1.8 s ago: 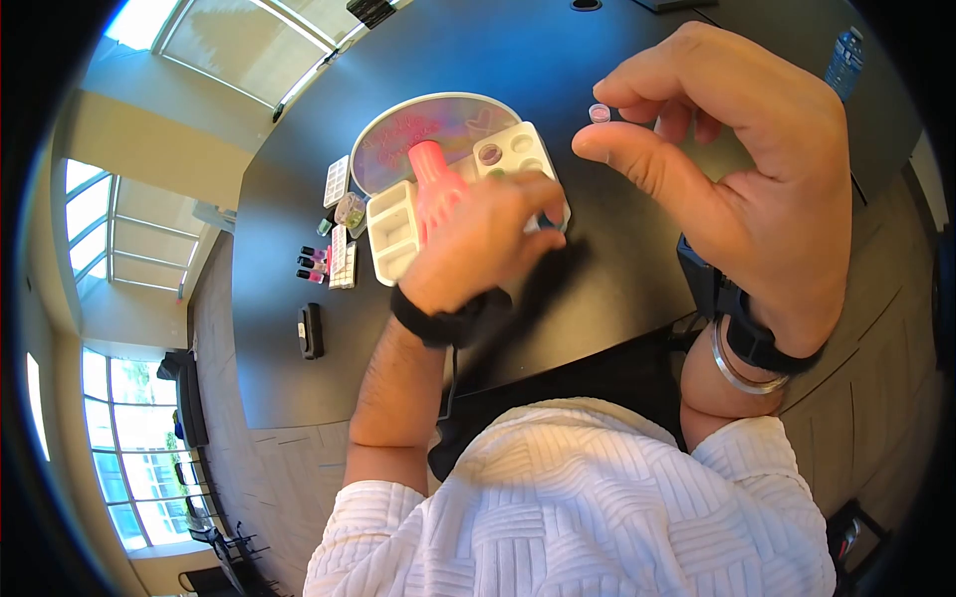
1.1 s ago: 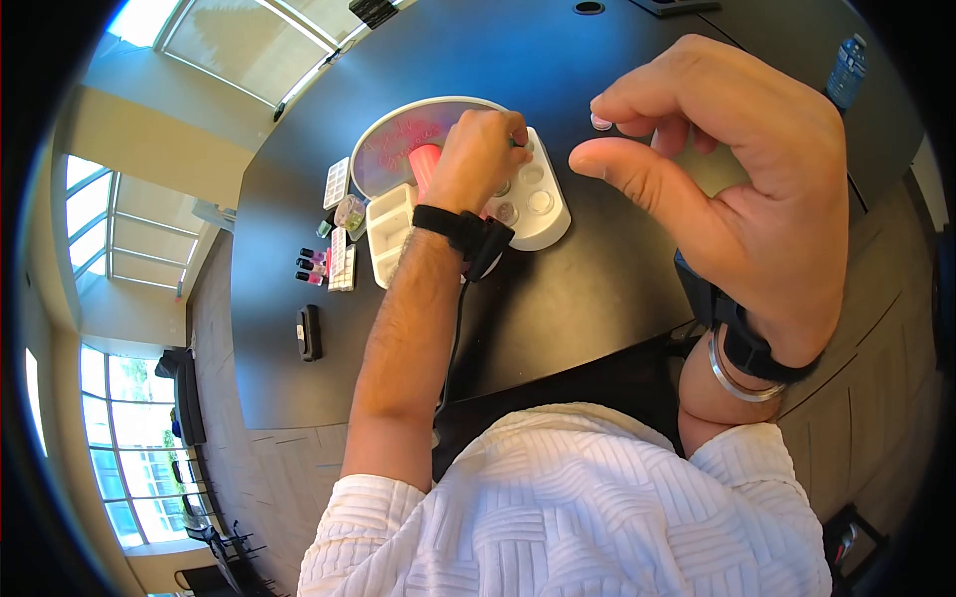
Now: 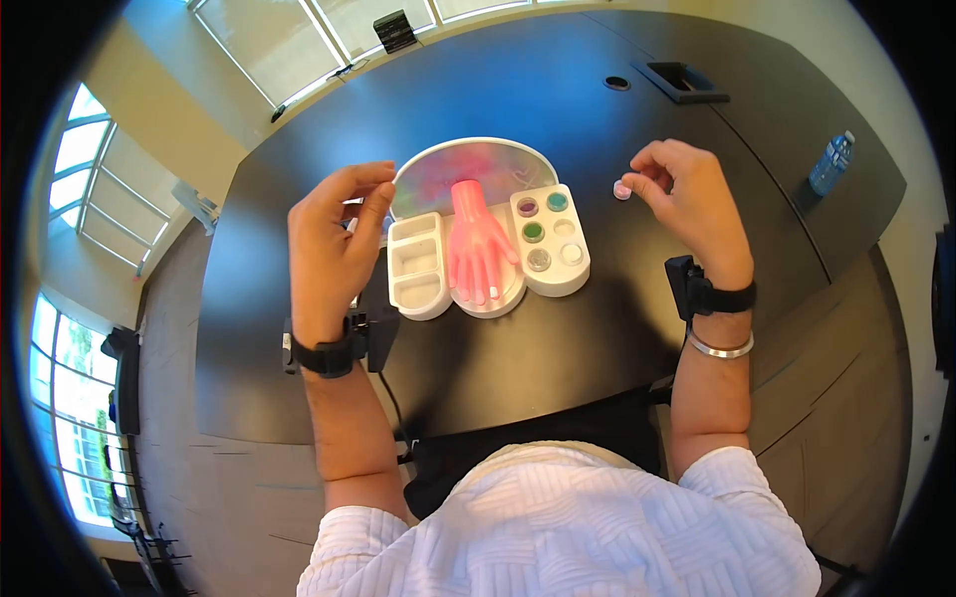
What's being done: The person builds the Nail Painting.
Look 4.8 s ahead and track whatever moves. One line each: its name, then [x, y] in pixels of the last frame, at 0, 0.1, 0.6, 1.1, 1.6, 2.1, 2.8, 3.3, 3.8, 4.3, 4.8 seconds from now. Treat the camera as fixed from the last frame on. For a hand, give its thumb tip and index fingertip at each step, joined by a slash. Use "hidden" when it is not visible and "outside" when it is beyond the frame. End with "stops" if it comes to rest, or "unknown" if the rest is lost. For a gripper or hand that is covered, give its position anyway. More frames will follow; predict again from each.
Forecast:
pink glitter pot: [621, 191] [621, 191] [621, 191] [582, 197] [565, 220] [568, 216] [576, 210] stops
left hand: [386, 177]/[389, 165] [362, 177]/[363, 164] [418, 212]/[410, 191] [323, 203]/[314, 185] [319, 207]/[309, 191] [297, 207]/[290, 191] [291, 228]/[286, 218] [285, 231]/[279, 225] [311, 230]/[305, 222] [324, 224]/[319, 217] [333, 192]/[321, 189]
right hand: [630, 174]/[642, 166] [627, 176]/[637, 172] [619, 189]/[619, 183] [577, 198]/[586, 190] [555, 225]/[560, 211] [562, 219]/[564, 212] [527, 216]/[528, 198] [373, 320]/[370, 315] [383, 318]/[374, 317] [395, 311]/[386, 308] [398, 337]/[391, 330]

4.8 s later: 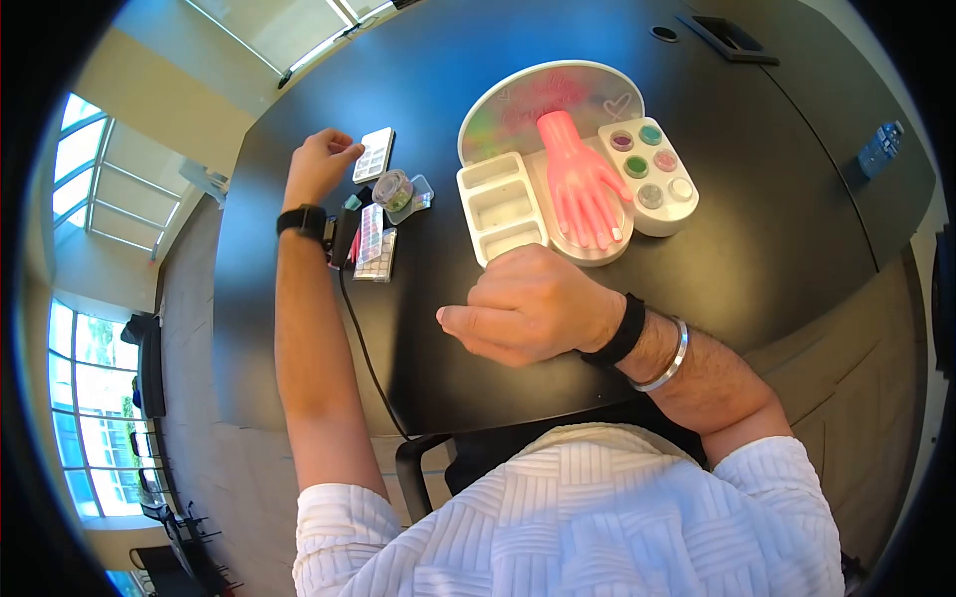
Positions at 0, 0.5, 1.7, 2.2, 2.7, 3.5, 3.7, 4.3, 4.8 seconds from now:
clear nail tip box: [373, 154] [373, 150] [480, 144] stops
clear box of pale nail tips: [376, 258] [376, 258] [376, 258] [376, 258] [376, 258] [375, 245] [380, 253] [433, 174] [494, 165]
left hand: [359, 142]/[344, 139] [380, 159]/[353, 157] [452, 152]/[444, 107] [458, 157]/[445, 124] [370, 178]/[355, 157] [379, 257]/[352, 220] [357, 249]/[340, 210] [402, 151]/[400, 134] [470, 147]/[490, 138]

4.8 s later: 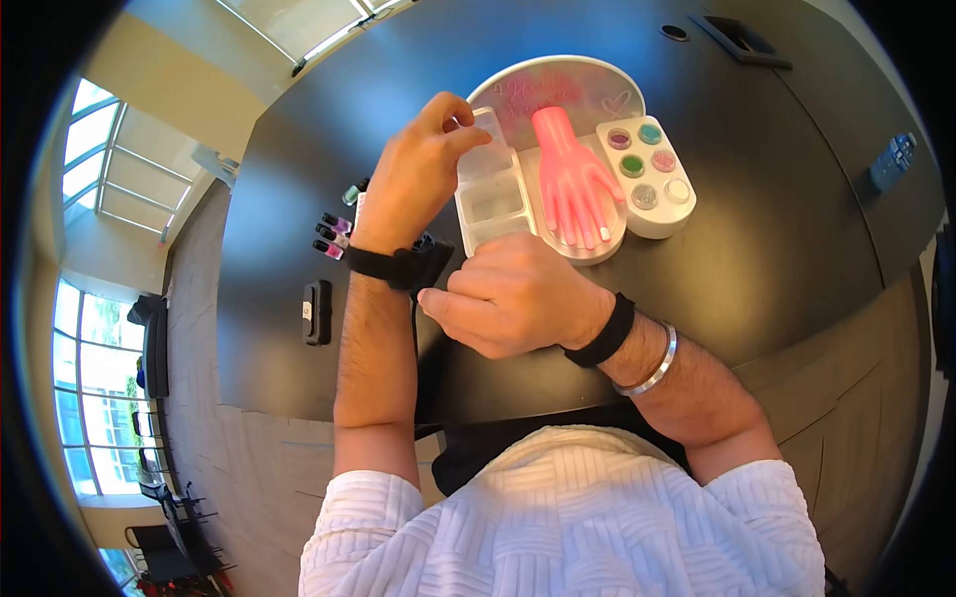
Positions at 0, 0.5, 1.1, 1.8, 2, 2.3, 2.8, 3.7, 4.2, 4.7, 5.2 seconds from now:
pack of colorful press-on nails: [360, 221] [360, 221] [360, 221] [360, 221] [360, 221] [360, 221] [364, 219] [369, 217] [346, 193] [434, 121] [460, 138]
small clear labeled packet: hidden hidden hidden [417, 184] [428, 185] [486, 196] [496, 210] stops
left hand: [460, 143]/[480, 134] [475, 145]/[490, 136] [372, 188]/[361, 176] [411, 196]/[413, 181] [415, 187]/[423, 174] [470, 191]/[474, 180] [418, 167]/[424, 151] [369, 206]/[363, 182] [336, 178]/[334, 159] [408, 113]/[399, 96] [428, 132]/[430, 125]
right hand: [446, 300]/[438, 296] [446, 302]/[433, 299] [444, 306]/[429, 302] [443, 306]/[434, 301] [446, 331]/[428, 320] [443, 328]/[422, 323] [442, 326]/[426, 323] [438, 318]/[423, 321] [441, 320]/[423, 321] [442, 320]/[426, 322] [446, 326]/[431, 319]

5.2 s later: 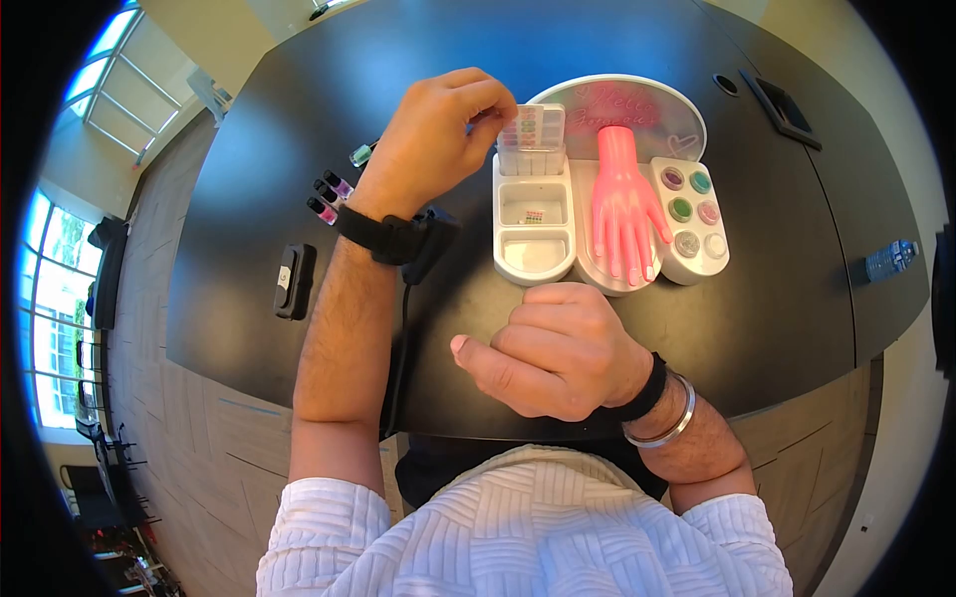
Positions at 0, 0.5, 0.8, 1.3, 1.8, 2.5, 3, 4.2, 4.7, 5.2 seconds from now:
roll of stickers: [414, 150] [416, 150] [422, 145] [456, 120] [459, 205] [494, 259] [515, 200] [522, 201] [523, 199] [509, 207]
left hand: [497, 111]/[504, 103] [417, 150]/[404, 133] [428, 152]/[412, 142] [468, 135]/[447, 128] [430, 225]/[467, 173] [478, 280]/[501, 234] [458, 223]/[463, 181] [477, 246]/[497, 208] [476, 244]/[492, 211] [426, 201]/[441, 178]
right hand: [486, 347]/[474, 339] [486, 340]/[472, 337] [485, 332]/[472, 334] [481, 319]/[490, 310] [482, 286]/[480, 247] [499, 276]/[461, 231] [520, 217]/[490, 172] [533, 221]/[508, 179] [539, 205]/[513, 170] [527, 209]/[510, 204]

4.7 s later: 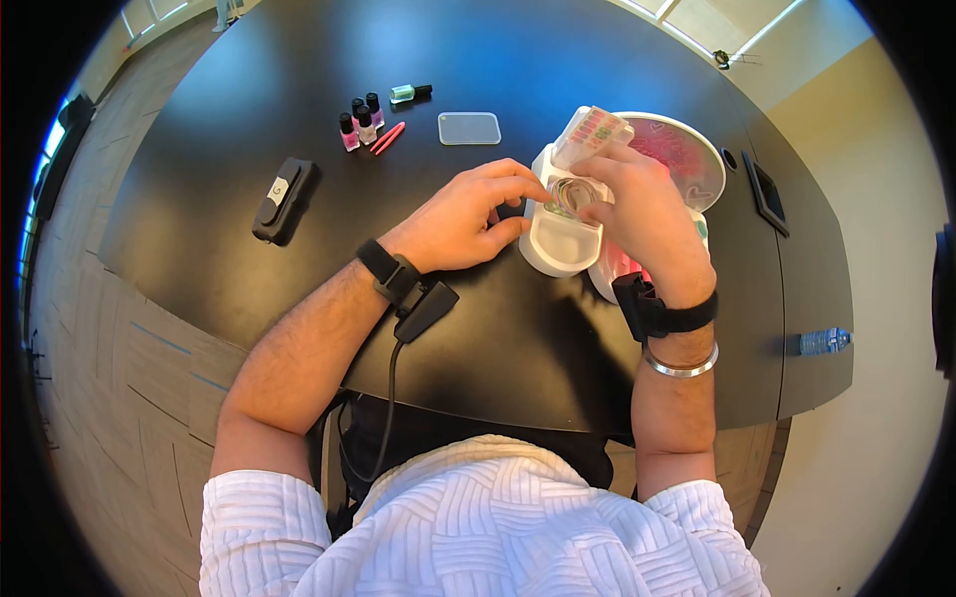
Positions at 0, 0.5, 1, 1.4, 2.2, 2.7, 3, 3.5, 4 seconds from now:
clear plastic lid: [469, 128] [469, 128] [469, 128] [469, 128] [466, 146] [511, 161] [538, 197] [563, 197] [561, 192]
left hand: [522, 221]/[550, 196] [483, 163]/[508, 147] [456, 156]/[471, 140] [452, 168]/[461, 150] [453, 164]/[442, 136] [494, 183]/[492, 130] [518, 224]/[533, 162] [512, 183]/[517, 148] [497, 164]/[501, 139]
right hand: [589, 206]/[579, 167] [585, 206]/[566, 196] [596, 222]/[570, 201] [590, 217]/[577, 183] [575, 222]/[576, 182] [561, 204]/[561, 168] [543, 217]/[541, 180] [564, 214]/[562, 174] [566, 208]/[564, 179]

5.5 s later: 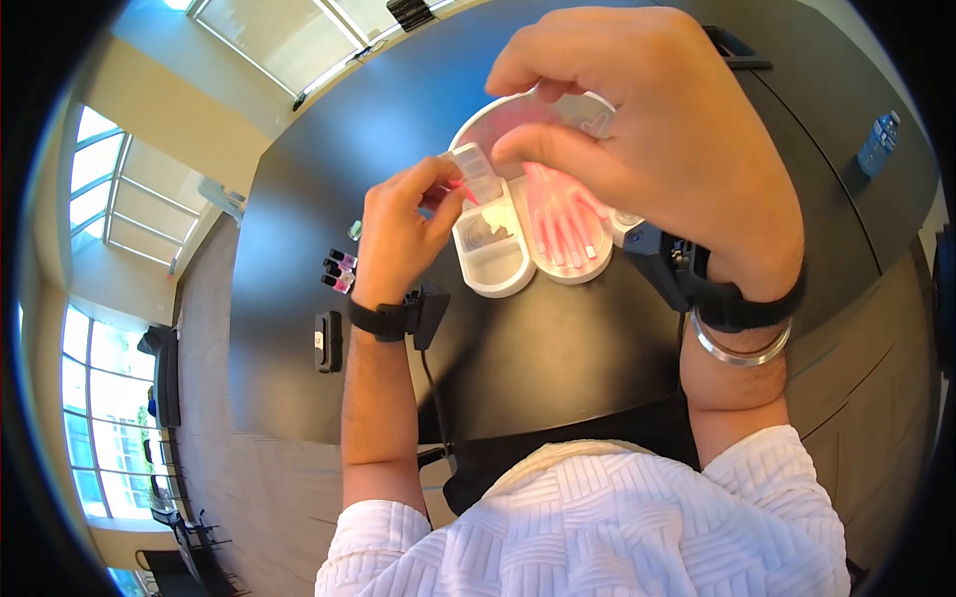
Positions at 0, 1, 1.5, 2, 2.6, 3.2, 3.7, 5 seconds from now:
pink tweezers: [462, 191] [436, 200] stops
pink nail polish bottle: [336, 282] [336, 282] [336, 282] hidden hidden hidden [340, 285] [463, 257]
left hand: [453, 188]/[449, 175] [428, 192]/[420, 187] [432, 195]/[430, 190] [337, 221]/[327, 207] [333, 285]/[311, 267] [343, 278]/[325, 248] [341, 273]/[332, 266] [478, 264]/[464, 244]
right hand: [533, 137]/[542, 102] [458, 204]/[455, 146] [450, 214]/[448, 152] [467, 212]/[468, 155] [461, 222]/[460, 159] [456, 226]/[445, 166] [465, 226]/[459, 167] [471, 232]/[469, 182]

